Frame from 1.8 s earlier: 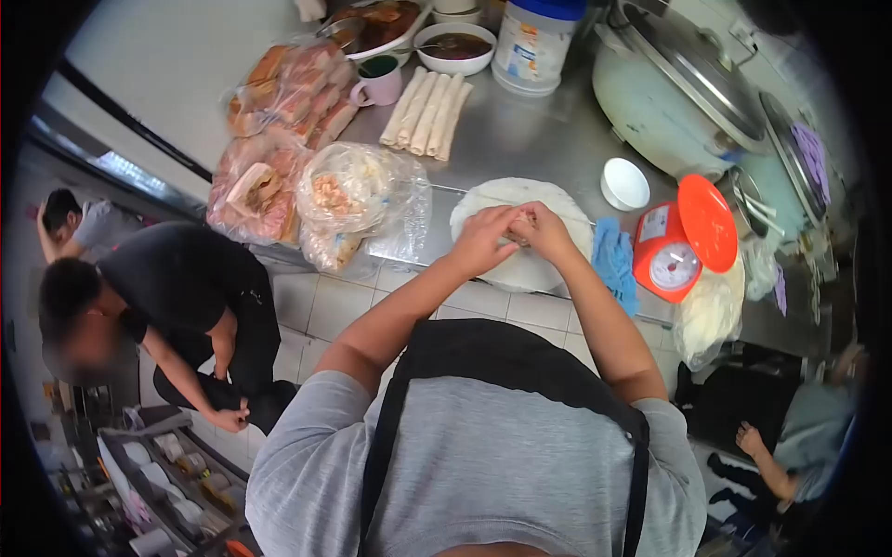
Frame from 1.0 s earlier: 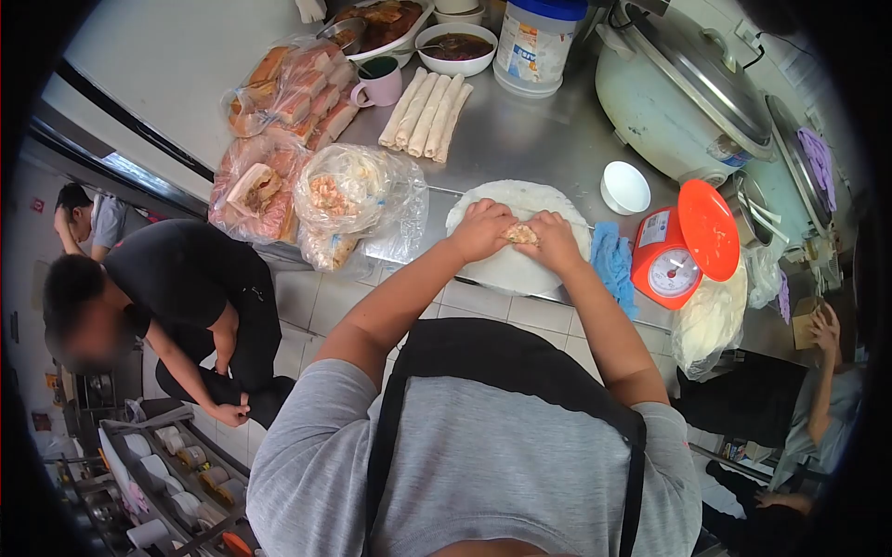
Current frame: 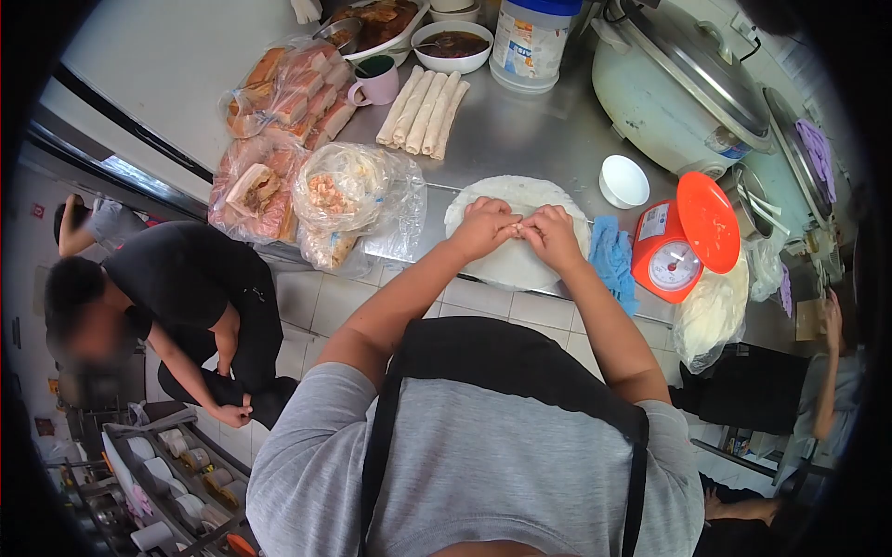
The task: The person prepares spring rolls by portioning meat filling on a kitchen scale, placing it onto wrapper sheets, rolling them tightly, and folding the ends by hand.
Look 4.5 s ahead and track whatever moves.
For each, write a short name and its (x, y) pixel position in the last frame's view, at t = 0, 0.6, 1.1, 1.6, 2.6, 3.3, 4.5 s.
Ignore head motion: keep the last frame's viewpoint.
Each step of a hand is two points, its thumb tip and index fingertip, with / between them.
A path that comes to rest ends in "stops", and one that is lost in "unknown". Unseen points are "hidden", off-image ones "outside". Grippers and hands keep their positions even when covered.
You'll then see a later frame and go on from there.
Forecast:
portion of pink meat filling: (519, 228) (520, 231) (527, 230) (528, 227) (534, 231) (541, 233) (546, 234)
left hand: (513, 235)/(520, 216) (512, 237)/(520, 212) (515, 241)/(522, 214) (524, 233)/(527, 225) (526, 239)/(535, 222) (535, 238)/(541, 225) (542, 243)/(546, 225)
right hand: (520, 241)/(525, 223) (522, 237)/(526, 217) (536, 246)/(539, 223) (522, 237)/(531, 231) (537, 247)/(542, 230) (547, 241)/(549, 227) (549, 241)/(552, 229)

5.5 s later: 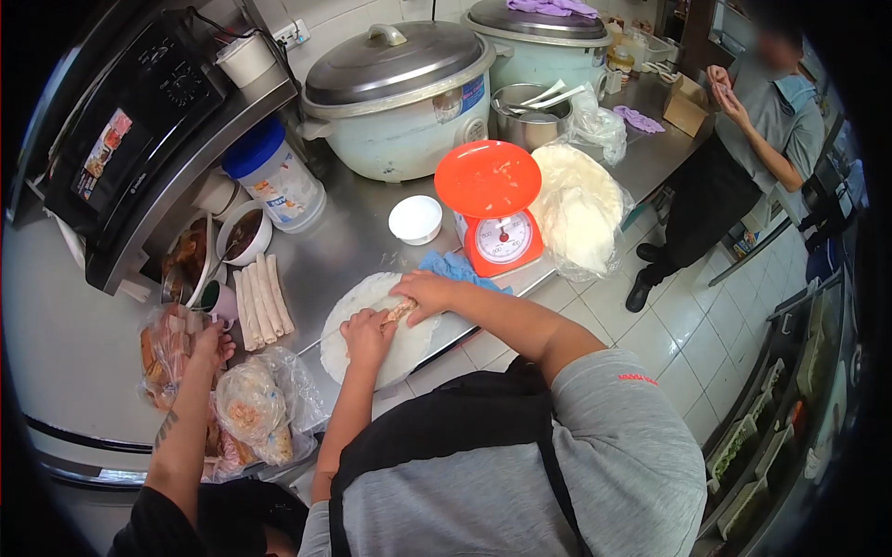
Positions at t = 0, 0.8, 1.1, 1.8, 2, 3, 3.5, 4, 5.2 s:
portion of pink meat filling: (394, 313) (389, 313) (389, 316) (388, 316) (384, 319) (389, 318) (389, 316) (389, 318) (376, 329)
left hand: (395, 328)/(385, 311) (394, 320)/(387, 311) (392, 324)/(387, 316) (388, 324)/(383, 315) (388, 322)/(385, 314) (395, 318)/(394, 308) (406, 314)/(400, 300) (398, 323)/(392, 312) (376, 342)/(352, 324)
right hand: (409, 320)/(398, 301) (396, 317)/(393, 306) (399, 324)/(392, 312) (393, 325)/(391, 313) (389, 322)/(389, 313) (410, 314)/(400, 302) (418, 308)/(406, 297) (416, 305)/(410, 296) (503, 81)/(512, 54)

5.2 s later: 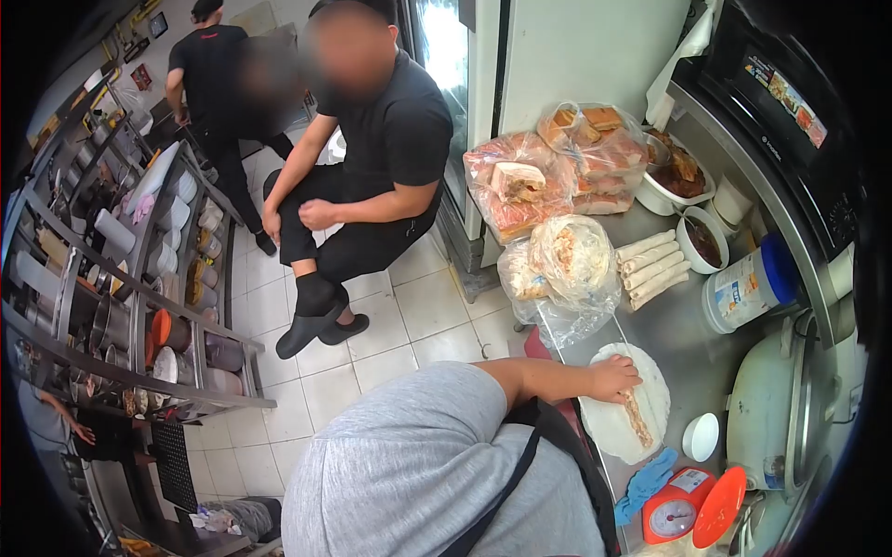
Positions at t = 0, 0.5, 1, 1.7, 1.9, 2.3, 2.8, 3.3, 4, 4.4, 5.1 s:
portion of pink meat filling: (631, 407) (632, 408) (633, 409) (632, 402) (628, 403) (628, 395) (629, 398) (627, 395) stops

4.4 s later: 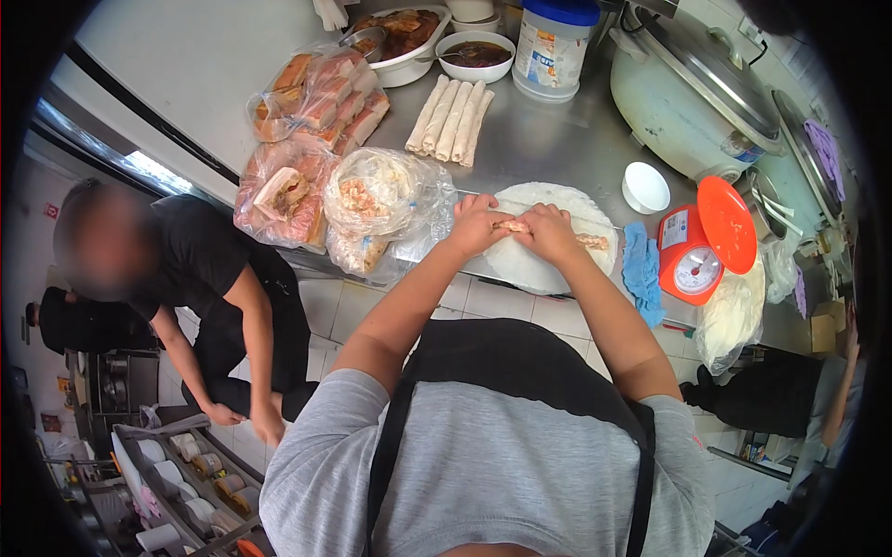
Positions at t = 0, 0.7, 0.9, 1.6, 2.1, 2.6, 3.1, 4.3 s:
portion of pink meat filling: (530, 230) (533, 230) (535, 231) (547, 232) (559, 235) (566, 238) (547, 234) (551, 234)
left hand: (506, 235)/(511, 220) (519, 239)/(522, 220) (523, 237)/(526, 224) (535, 236)/(538, 226) (558, 242)/(561, 230) (561, 250)/(565, 226) (518, 238)/(519, 223) (524, 291)/(534, 255)
right hand: (518, 238)/(520, 223) (529, 242)/(531, 223) (535, 239)/(537, 223) (552, 243)/(551, 231) (569, 248)/(567, 233) (577, 254)/(580, 235) (582, 251)/(581, 240) (603, 248)/(607, 227)

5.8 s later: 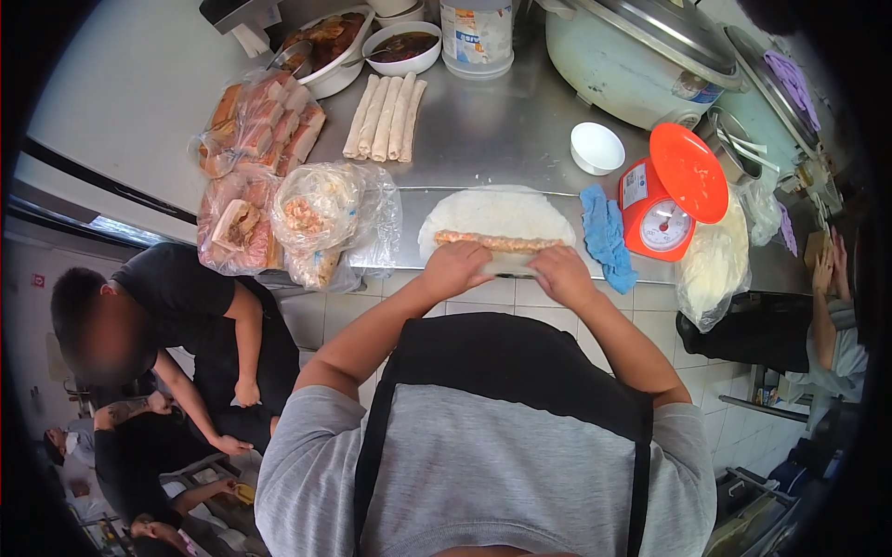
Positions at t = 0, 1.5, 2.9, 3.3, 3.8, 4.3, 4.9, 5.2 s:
left hand: (482, 270)/(486, 258) (463, 213)/(454, 192) (482, 201)/(470, 162) (488, 211)/(475, 168) (487, 209)/(478, 169) (485, 209)/(477, 169) (492, 202)/(481, 160) (512, 216)/(503, 168)
right hand: (539, 279)/(532, 268) (475, 253)/(479, 242) (459, 261)/(462, 243) (449, 263)/(452, 247) (489, 268)/(491, 252) (509, 271)/(514, 250) (498, 271)/(504, 253) (489, 273)/(492, 259)

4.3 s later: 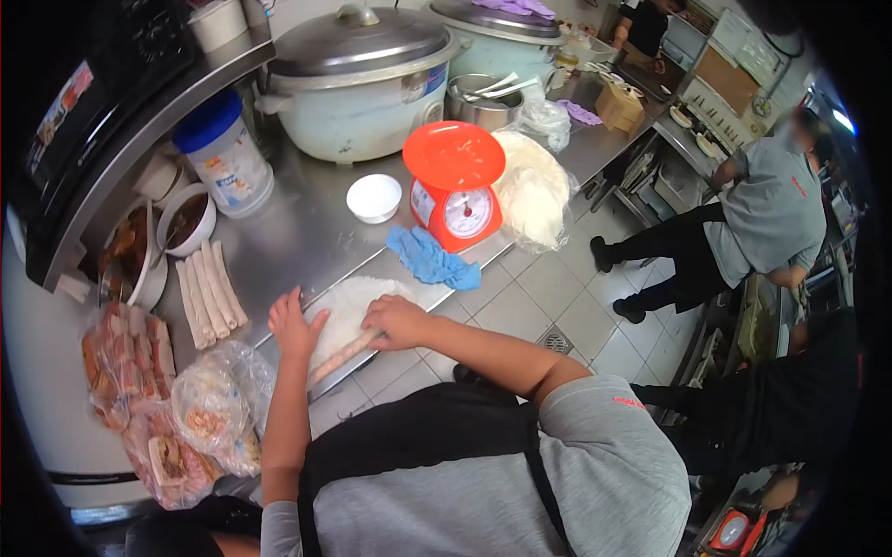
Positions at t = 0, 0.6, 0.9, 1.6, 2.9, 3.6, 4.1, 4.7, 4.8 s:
left hand: (325, 315)/(296, 289) (326, 306)/(294, 279) (348, 304)/(314, 273) stops
right hand: (376, 348)/(367, 330) (369, 354)/(362, 338) (365, 360)/(358, 348) (390, 340)/(384, 325) (375, 344)/(374, 329) (386, 337)/(384, 324) (386, 345)/(381, 326) (358, 365)/(349, 349) (356, 362)/(348, 348)

